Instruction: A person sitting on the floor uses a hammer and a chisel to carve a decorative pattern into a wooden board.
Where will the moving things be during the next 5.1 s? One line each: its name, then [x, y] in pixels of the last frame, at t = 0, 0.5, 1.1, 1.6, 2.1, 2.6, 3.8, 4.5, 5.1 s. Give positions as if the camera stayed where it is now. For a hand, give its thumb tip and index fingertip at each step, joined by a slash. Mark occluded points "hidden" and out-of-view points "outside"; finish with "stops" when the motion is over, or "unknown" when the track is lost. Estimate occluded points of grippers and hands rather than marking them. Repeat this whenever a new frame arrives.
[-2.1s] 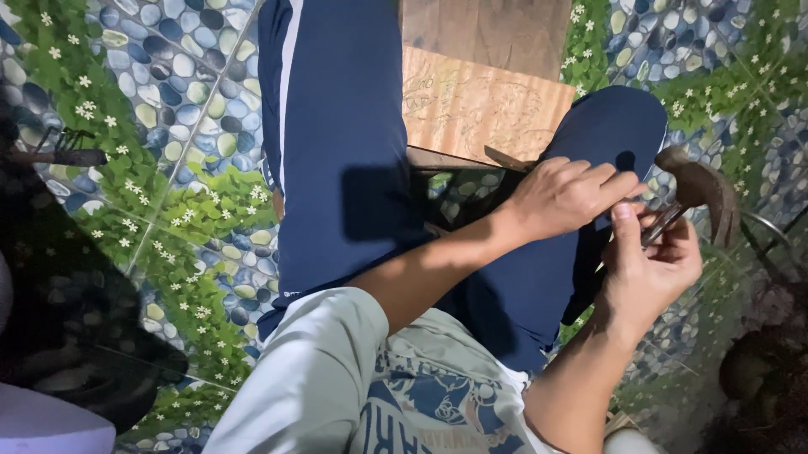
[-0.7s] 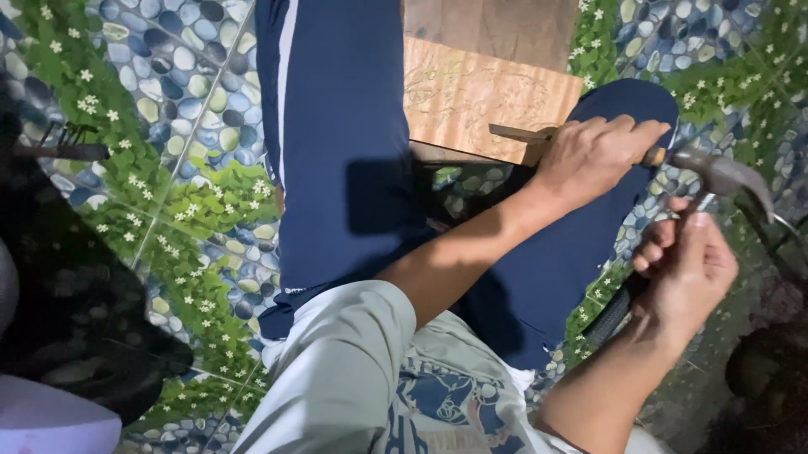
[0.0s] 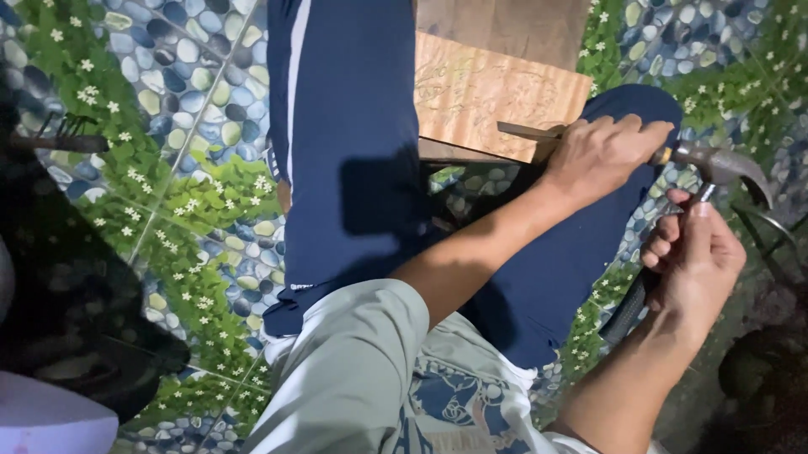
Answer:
wood-handled chisel: [585, 143] [581, 138] [582, 135] [582, 132] [583, 125] [582, 127] [584, 119] [581, 115] [580, 111]
claw hammer with black grip: [692, 212] [683, 209] [685, 202] [680, 189] [675, 194] [685, 194] [689, 184] [693, 170] [691, 162]
left hand: [621, 132]/[659, 127] [615, 133]/[640, 132] [612, 116]/[645, 118] [637, 129]/[638, 118] [651, 135]/[642, 122] [625, 106]/[634, 110] [622, 97]/[638, 96] [625, 94]/[638, 91] [617, 93]/[634, 85]
right hand: [700, 200]/[670, 199] [689, 199]/[659, 198] [692, 190]/[665, 186] [689, 176]/[661, 176] [682, 182]/[652, 182] [693, 182]/[665, 180] [699, 175]/[669, 171] [699, 157]/[668, 160] [697, 149]/[666, 149]

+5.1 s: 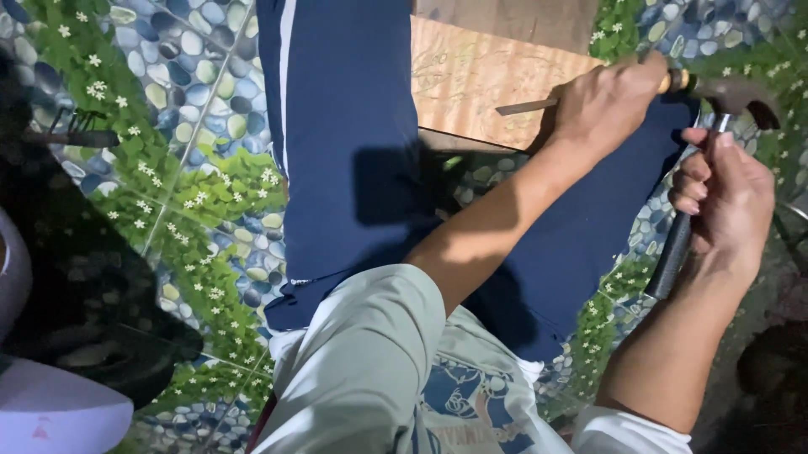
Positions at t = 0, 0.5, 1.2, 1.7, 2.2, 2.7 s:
claw hammer with black grip: [713, 148] [716, 136] [718, 113] [724, 104] [731, 93] [740, 89]
left hand: [633, 74]/[653, 66] [629, 65]/[643, 59] [632, 68]/[642, 60] [627, 63]/[643, 50] [629, 66]/[635, 60] [648, 55]/[638, 52]
right hand: [720, 134]/[686, 135] [719, 118]/[685, 123] [724, 97]/[689, 107] [727, 85]/[695, 97] [726, 82]/[696, 87] [739, 77]/[699, 82]

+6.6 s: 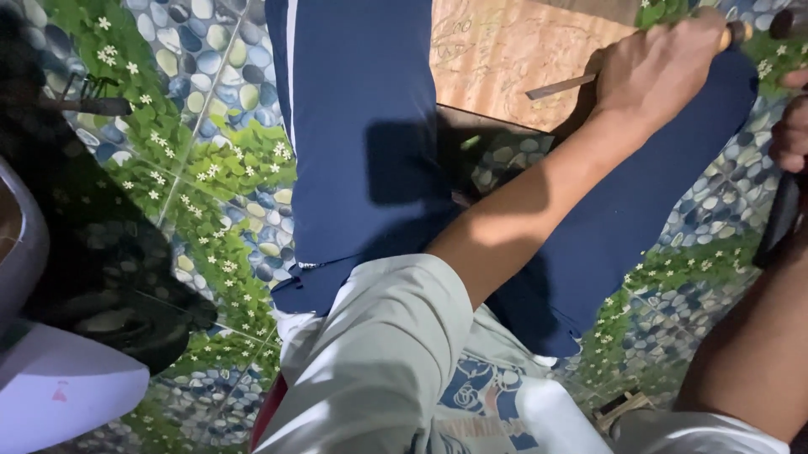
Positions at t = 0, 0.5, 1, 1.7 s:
claw hammer with black grip: hidden [783, 193] [792, 111] [776, 193]
left hand: [688, 42]/[699, 41] [692, 40]/[699, 36] [688, 48]/[697, 41] [682, 42]/[714, 4]

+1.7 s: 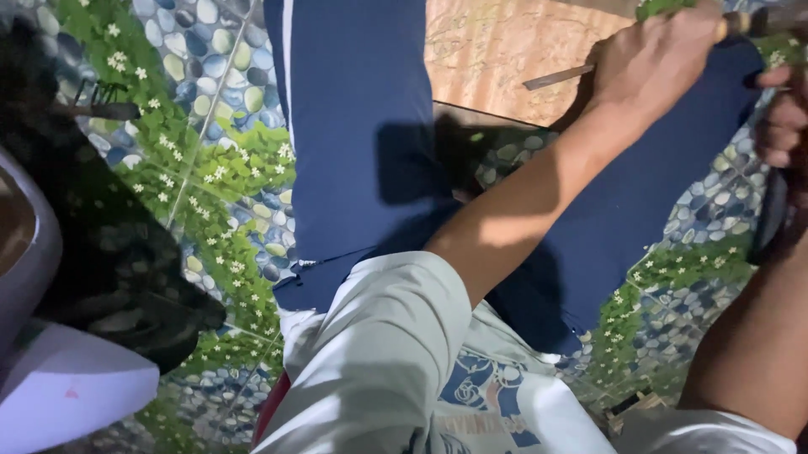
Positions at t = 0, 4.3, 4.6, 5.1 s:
wood-handled chisel: [634, 55] [638, 69] [636, 76] [631, 75]
claw hammer with black grip: [783, 183] [739, 238] [733, 256] [771, 139]
left hand: [681, 32]/outside [708, 47]/[699, 62] [703, 62]/[692, 69] [688, 62]/[682, 70]
right hand: [806, 89]/[762, 78] [788, 174]/[770, 156] [788, 197]/[760, 190] [788, 132]/[751, 130]

